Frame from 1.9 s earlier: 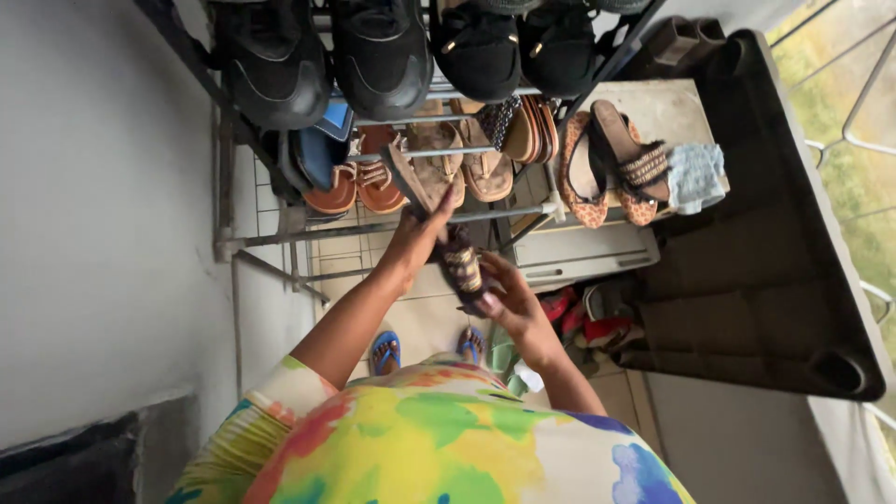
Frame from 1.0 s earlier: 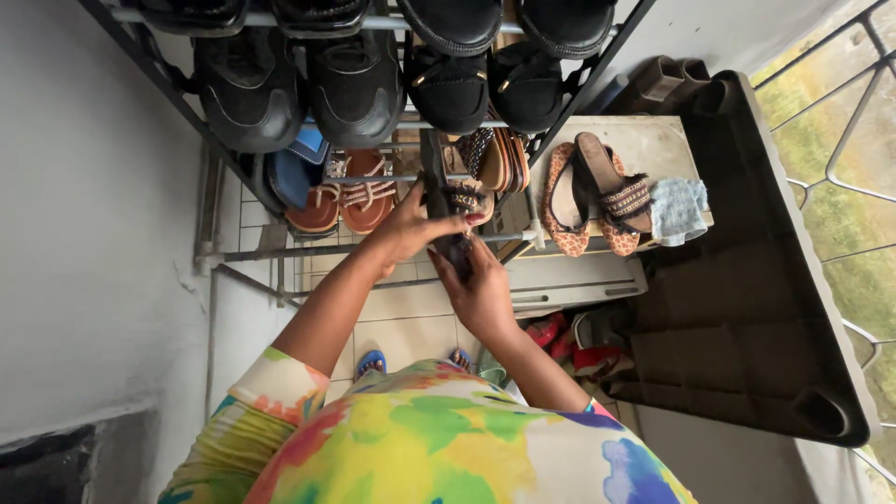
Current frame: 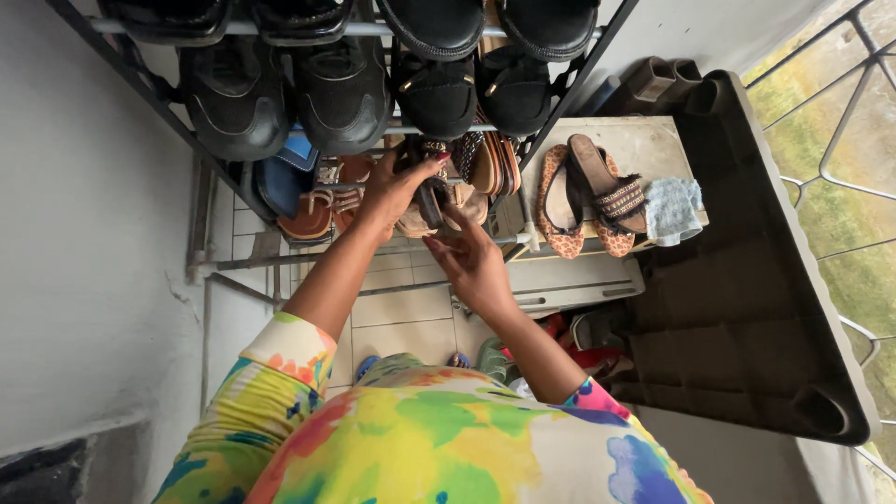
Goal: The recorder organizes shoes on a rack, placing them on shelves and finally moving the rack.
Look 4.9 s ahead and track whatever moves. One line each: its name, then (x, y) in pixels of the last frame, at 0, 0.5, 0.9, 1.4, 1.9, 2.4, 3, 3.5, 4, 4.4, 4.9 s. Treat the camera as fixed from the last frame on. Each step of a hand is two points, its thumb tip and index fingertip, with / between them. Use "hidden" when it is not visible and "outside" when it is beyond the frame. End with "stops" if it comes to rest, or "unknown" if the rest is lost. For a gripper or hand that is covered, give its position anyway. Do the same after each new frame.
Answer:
brown slide sandal with woven strap: (431, 185) (436, 163) (445, 161) (444, 160) (445, 156) (443, 158) (448, 157) (447, 160) (443, 160) (457, 165) (457, 165)
left hand: (437, 161)/(430, 155) (457, 193)/(438, 153) (461, 184)/(442, 144) (456, 179)/(426, 137) (458, 173)/(426, 132) (457, 170)/(433, 139) (457, 175)/(436, 137) (435, 162)/(416, 135) (424, 166)/(412, 144) (407, 199)/(400, 176) (390, 235)/(393, 220)
right hand: (435, 247)/(448, 208) (436, 215)/(441, 199) (443, 202)/(447, 180) (445, 199)/(454, 175) (447, 198)/(451, 174) (445, 188)/(452, 165) (445, 190)/(451, 173) (445, 192)/(455, 170) (447, 196)/(456, 177) (471, 218)/(472, 199) (477, 243)/(469, 238)

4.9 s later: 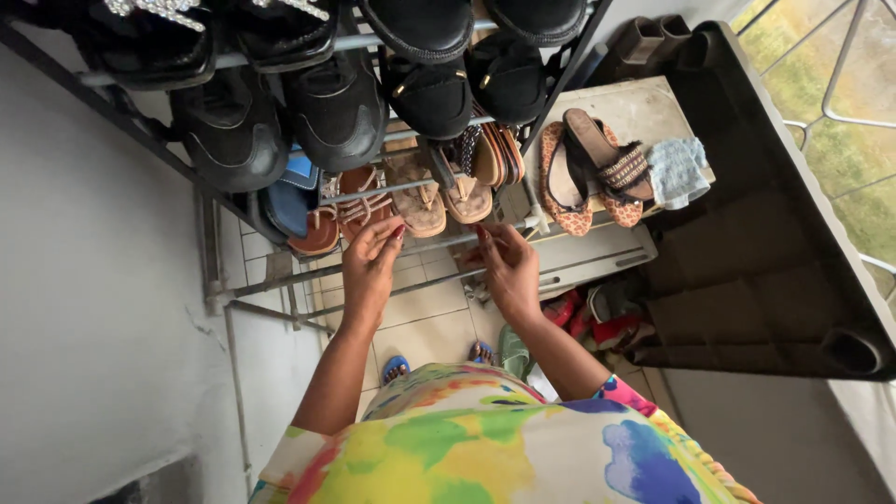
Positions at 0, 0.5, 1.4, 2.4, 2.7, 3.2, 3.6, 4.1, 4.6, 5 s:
brown slide sandal with woven strap: (610, 157) (610, 157) (610, 157) (603, 154) (598, 156) (605, 152) (622, 159) (627, 188) (585, 244) (489, 264)
left hand: (396, 238)/(397, 222) (416, 256)/(419, 253) (547, 264)/(551, 264) (637, 171)/(623, 158) (627, 176)/(614, 157) (642, 161)/(625, 155) (658, 183)/(648, 166) (613, 174)/(607, 154) (565, 170)/(564, 152) (425, 180)/(441, 189)
right hand: (484, 234)/(475, 229) (498, 254)/(490, 251) (615, 257)/(602, 254) (661, 176)/(658, 177) (658, 174)/(650, 173) (682, 175)/(670, 166) (688, 199)/(669, 198) (669, 249)/(657, 237) (638, 295)/(628, 280) (571, 334)/(550, 318)

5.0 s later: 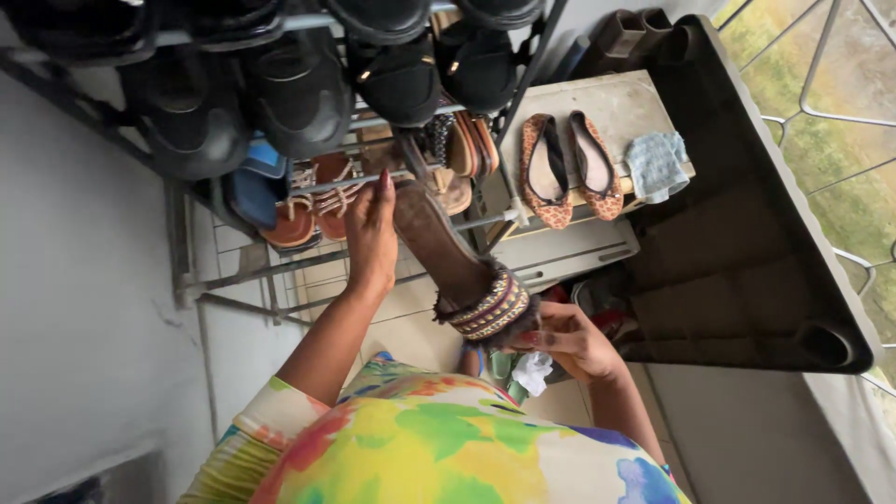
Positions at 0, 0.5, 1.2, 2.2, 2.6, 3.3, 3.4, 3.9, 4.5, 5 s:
brown slide sandal with woven strap: (458, 266) (386, 242) (367, 197) (386, 159) (396, 150) (405, 146) (403, 146) (404, 151) (395, 149) (392, 147)
left hand: (385, 180)/(403, 190) (364, 229)/(352, 215) (369, 180)/(358, 156) (353, 127)/(341, 116) (363, 126)/(355, 131) (375, 115)/(371, 107) (377, 115)/(377, 101) (379, 117)/(363, 108) (382, 128)/(343, 113) (409, 176)/(356, 126)
right hand: (535, 339)/(516, 322) (440, 312)/(429, 297) (424, 240)/(416, 223) (415, 175)/(431, 147) (419, 169)/(427, 153) (432, 167)/(431, 158) (433, 168)/(430, 161) (428, 169)/(428, 164) stops

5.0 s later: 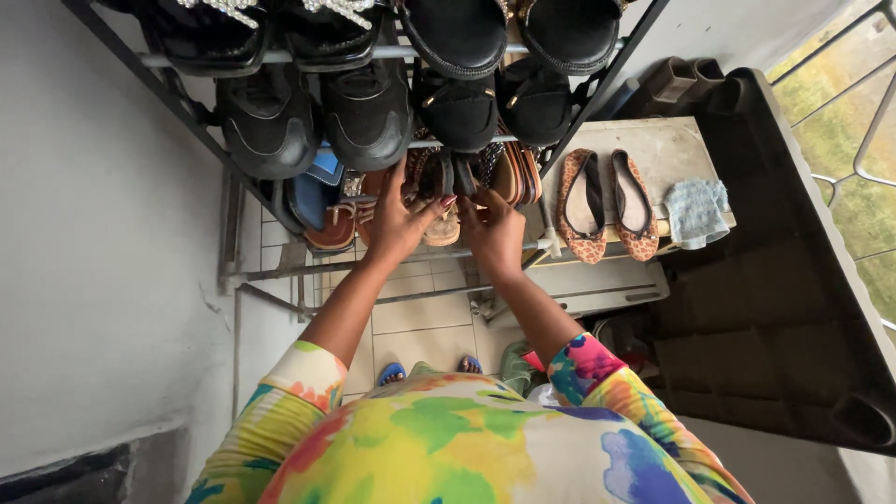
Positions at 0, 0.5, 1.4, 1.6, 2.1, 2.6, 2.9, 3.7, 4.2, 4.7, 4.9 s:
left hand: (448, 202)/(403, 149) (452, 196)/(407, 146) (453, 191)/(406, 141) (443, 189)/(407, 142) (448, 196)/(410, 145) (435, 202)/(403, 156) (434, 201)/(404, 158) (437, 206)/(419, 167) (441, 202)/(427, 174) stops

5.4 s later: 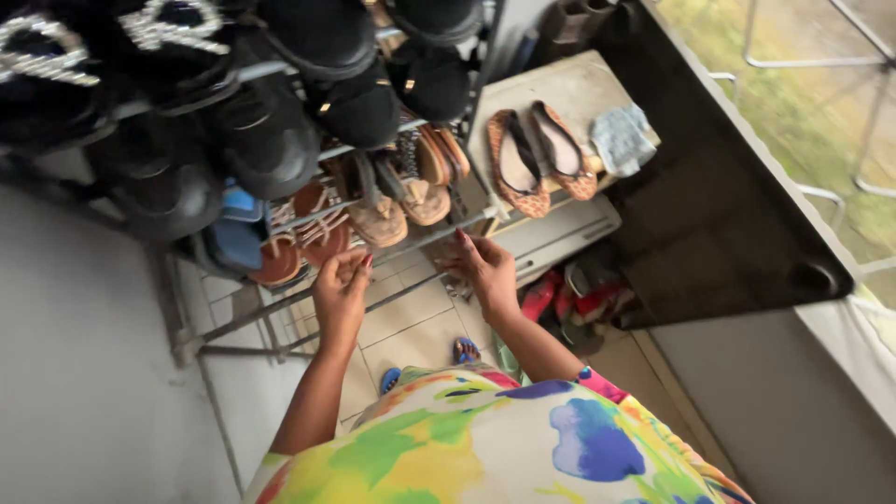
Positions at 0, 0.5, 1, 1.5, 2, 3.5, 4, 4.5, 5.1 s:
leopard-print ballet flat: (515, 164) (515, 164) (515, 164) (515, 164) (514, 158) (390, 285) (369, 261) (348, 224) (326, 205)
left hand: (367, 261)/(363, 254) (437, 279)/(441, 281) (470, 267)/(475, 266) (493, 239)/(493, 236) (495, 244)/(493, 240) (396, 272)/(329, 241) (367, 251)/(332, 219) (356, 223)/(334, 197) (343, 235)/(317, 201)
right hand: (465, 234)/(454, 242) (506, 276)/(499, 270) (531, 268)/(530, 265) (525, 209)/(540, 212) (528, 203)/(527, 200) (451, 350)/(454, 338) (405, 350)/(413, 286) (380, 286)/(373, 238) (357, 232)/(352, 200)

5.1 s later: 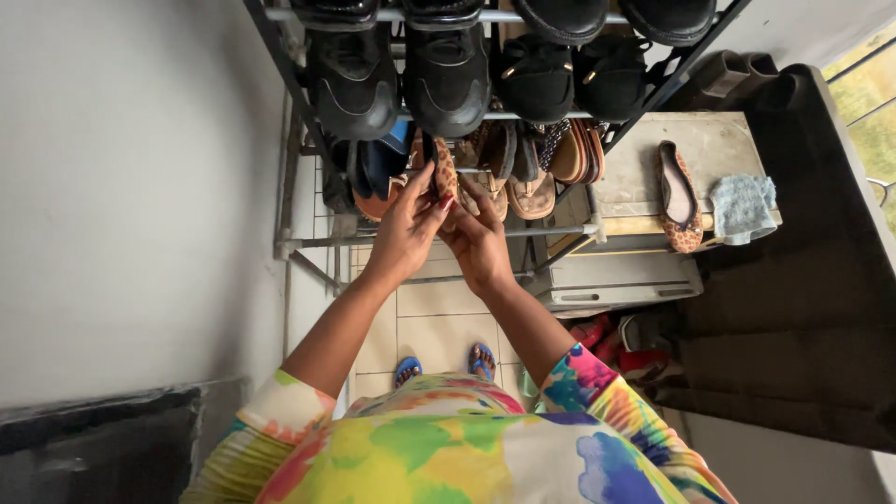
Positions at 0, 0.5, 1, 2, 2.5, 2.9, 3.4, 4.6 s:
leopard-print ballet flat: (440, 171) (431, 151) (428, 147) (434, 159) (434, 159) (434, 159) (434, 159) hidden
left hand: (446, 203)/(433, 164) (433, 200)/(428, 155) (425, 203)/(422, 157) (412, 211)/(405, 172) (410, 245)/(416, 235) (460, 263)/(466, 258) (556, 267)/(564, 265) (638, 247)/(631, 241)
right hand: (457, 206)/(460, 176) (439, 175)/(453, 153) (435, 170)/(441, 150) (462, 184)/(456, 178) (527, 270)/(513, 274) (554, 293)/(537, 299) (623, 281)/(611, 283) (673, 236)/(684, 237)

